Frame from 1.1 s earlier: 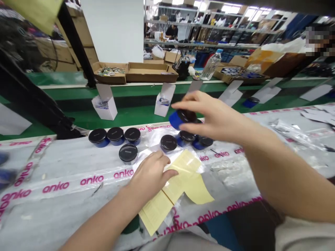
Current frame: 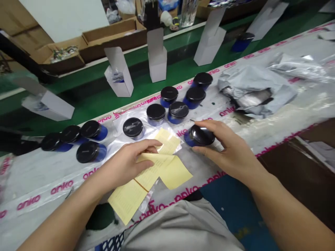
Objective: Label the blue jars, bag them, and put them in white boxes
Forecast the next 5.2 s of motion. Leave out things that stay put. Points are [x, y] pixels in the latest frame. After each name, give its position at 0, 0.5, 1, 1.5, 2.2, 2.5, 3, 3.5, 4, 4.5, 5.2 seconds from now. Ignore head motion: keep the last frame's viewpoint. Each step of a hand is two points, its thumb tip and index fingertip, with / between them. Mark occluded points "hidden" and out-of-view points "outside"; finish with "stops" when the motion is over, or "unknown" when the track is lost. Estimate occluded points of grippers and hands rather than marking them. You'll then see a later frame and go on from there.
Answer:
blue jar with black lid: [199, 136] [193, 138] [193, 138] [193, 138] [195, 145] [196, 145] [195, 145] [196, 145] [196, 145] [197, 146] [195, 143]
left hand: [152, 161]/[161, 146] [150, 159]/[157, 152] [156, 160]/[161, 157] [164, 160]/[168, 148] [191, 153]/[196, 132] [188, 153]/[197, 132] [185, 152]/[198, 132] [186, 152]/[198, 132] [188, 152]/[198, 133] [196, 160]/[201, 134] [193, 148]/[198, 132]
right hand: [193, 143]/[191, 123] [164, 164]/[157, 156] [168, 163]/[162, 166] [201, 146]/[208, 119] [216, 158]/[208, 149] [221, 160]/[201, 155] [218, 162]/[195, 154] [222, 164]/[197, 153] [218, 165]/[197, 151] [208, 187]/[193, 154] [201, 147]/[196, 134]

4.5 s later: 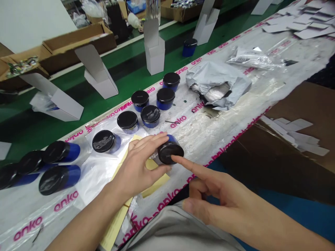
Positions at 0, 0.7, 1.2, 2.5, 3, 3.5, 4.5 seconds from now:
blue jar with black lid: [170, 151] [166, 149] [167, 141] [170, 130] stops
blue jar with black lid: [105, 142] [105, 142] [105, 142] [77, 124] [46, 169] [14, 214] [14, 214]
left hand: [171, 165]/[171, 138] [165, 154]/[168, 137] [134, 148]/[149, 140] [103, 167]/[103, 151] unknown
right hand: [178, 196]/[170, 158] [171, 153]/[166, 140] [164, 147]/[161, 129] [75, 135]/[43, 117] outside [9, 202]/outside [105, 166]/[96, 153]

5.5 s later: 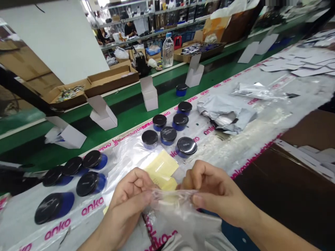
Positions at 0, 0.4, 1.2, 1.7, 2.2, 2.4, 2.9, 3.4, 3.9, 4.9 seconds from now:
blue jar with black lid: [186, 147] [186, 147] [186, 147] [187, 149] [204, 162] [198, 154] [195, 156] [71, 114] [82, 121] [75, 132]
clear plastic bag: [175, 213] [193, 163] [192, 162] [187, 151] [204, 158] [199, 153] [195, 155] [72, 115] [81, 120] [73, 132]
left hand: [156, 188]/[154, 185] [183, 148]/[179, 153] [176, 146]/[178, 148] [172, 152]/[175, 153] [205, 155]/[195, 149] [193, 147]/[192, 149] [185, 151]/[189, 144] [169, 196]/[172, 193] [167, 191]/[164, 192] [114, 183]/[115, 177]
right hand: [193, 196]/[200, 190] [204, 146]/[206, 146] [202, 142]/[204, 140] [201, 147]/[191, 141] [203, 147]/[202, 145] unknown

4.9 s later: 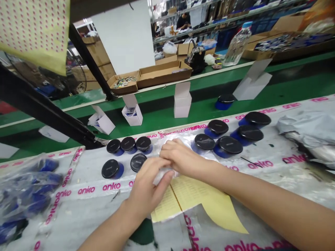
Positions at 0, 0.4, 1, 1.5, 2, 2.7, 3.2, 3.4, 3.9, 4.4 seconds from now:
blue jar with black lid: [138, 163] [138, 163] [138, 163] [138, 163] [138, 163] [140, 167] [144, 170] [143, 170] [145, 153] [157, 101]
clear plastic bag: [166, 171] [168, 162] [159, 183] [143, 201] [142, 178] [140, 170] [143, 173] [143, 171] [144, 156] [156, 100]
left hand: [170, 172]/[171, 167] [168, 168]/[166, 152] [155, 184]/[148, 189] [135, 181]/[136, 187] [127, 166]/[130, 168] [131, 175]/[135, 159] [139, 174]/[139, 173] [135, 169]/[136, 175] [121, 154]/[121, 156] [155, 166]/[157, 162]
right hand: [163, 162]/[164, 166] [172, 155]/[170, 160] [168, 158]/[173, 160] [143, 188]/[150, 184] [148, 158]/[147, 159] [144, 177]/[134, 160] [138, 166]/[144, 161] [147, 166]/[143, 163] [142, 160]/[140, 152] [155, 110]/[157, 101]

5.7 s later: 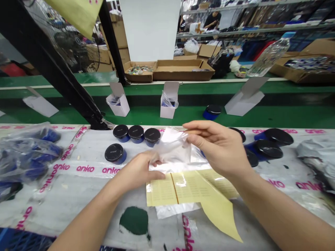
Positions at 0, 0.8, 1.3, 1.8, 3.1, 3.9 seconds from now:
blue jar with black lid: [152, 137] [152, 137] [152, 137] [152, 137] [155, 139] [182, 118]
clear plastic bag: [172, 148] [189, 182] [159, 153] [155, 142] [157, 141] [183, 117]
left hand: [164, 173]/[166, 165] [167, 154]/[163, 156] [149, 139]/[145, 146] [143, 142]/[142, 143] [149, 139]/[145, 152] [154, 149]/[151, 129]
right hand: [183, 136]/[180, 128] [164, 152]/[168, 153] [162, 132]/[167, 136] [150, 128]/[152, 125] [163, 134]/[156, 135] [176, 127]/[174, 118]

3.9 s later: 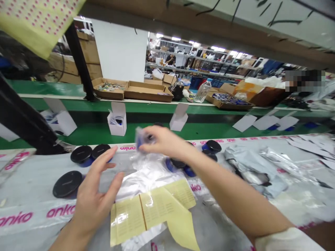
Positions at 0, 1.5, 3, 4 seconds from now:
blue jar with black lid: [146, 139] [170, 121] stops
blue jar with black lid: [158, 125] [158, 125] [143, 174] [146, 172]
clear plastic bag: [143, 140] [169, 121] [172, 122] [172, 122]
left hand: [119, 172]/[117, 152] [135, 182]/[140, 176] [137, 182]/[134, 165] [148, 185]/[160, 162]
right hand: [142, 146]/[141, 137] [167, 126]/[168, 121] [171, 204]/[170, 190] [178, 204]/[173, 193]

